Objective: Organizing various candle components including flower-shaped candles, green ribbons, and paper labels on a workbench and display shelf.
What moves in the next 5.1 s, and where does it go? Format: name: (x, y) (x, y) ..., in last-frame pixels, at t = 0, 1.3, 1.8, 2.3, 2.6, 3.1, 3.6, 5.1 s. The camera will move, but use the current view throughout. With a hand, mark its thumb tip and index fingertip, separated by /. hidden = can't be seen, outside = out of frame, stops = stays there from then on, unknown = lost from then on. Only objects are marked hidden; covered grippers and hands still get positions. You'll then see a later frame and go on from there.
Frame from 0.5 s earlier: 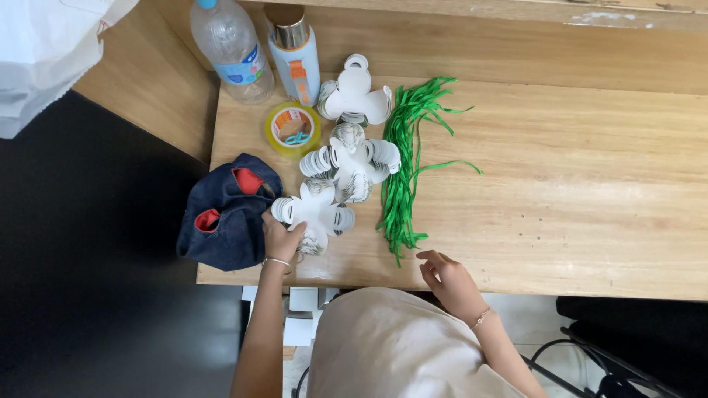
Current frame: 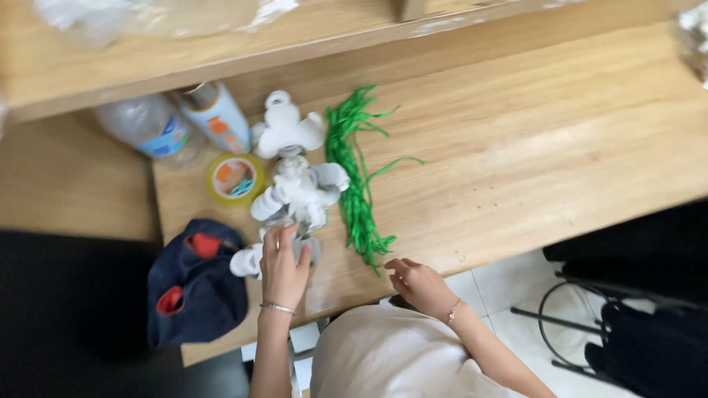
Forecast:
left hand: (309, 246)/(294, 223) (571, 268)/(557, 252) (599, 204)/(591, 191) (568, 203)/(545, 192) (604, 203)/(573, 197) (641, 193)/(606, 193) (629, 193)/(594, 192) (650, 183)/(613, 183)
right hand: (393, 277)/(388, 268) (624, 288)/(623, 275) (684, 230)/(680, 226) outside (681, 118)/(685, 115) (675, 115)/(678, 115) outside outside

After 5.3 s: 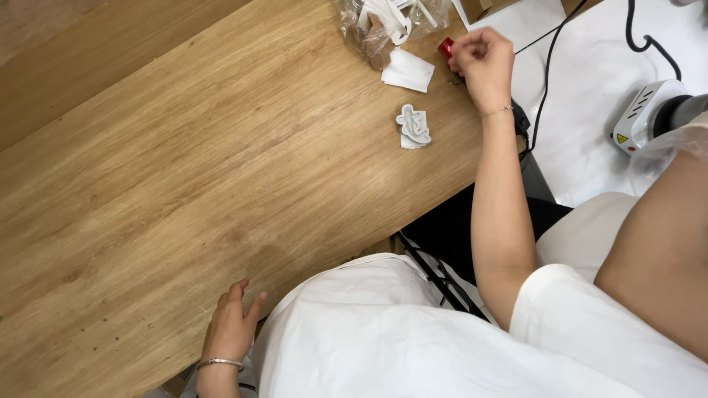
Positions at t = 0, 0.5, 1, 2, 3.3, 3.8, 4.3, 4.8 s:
left hand: (263, 292)/(244, 282) (265, 288)/(246, 277) (265, 292)/(245, 282) (283, 308)/(274, 307) outside outside outside/(65, 390) outside
right hand: (461, 41)/(463, 40) (438, 125)/(442, 122) (444, 95)/(445, 92) (338, 234)/(327, 227) outside (105, 387)/(94, 361) outside outside

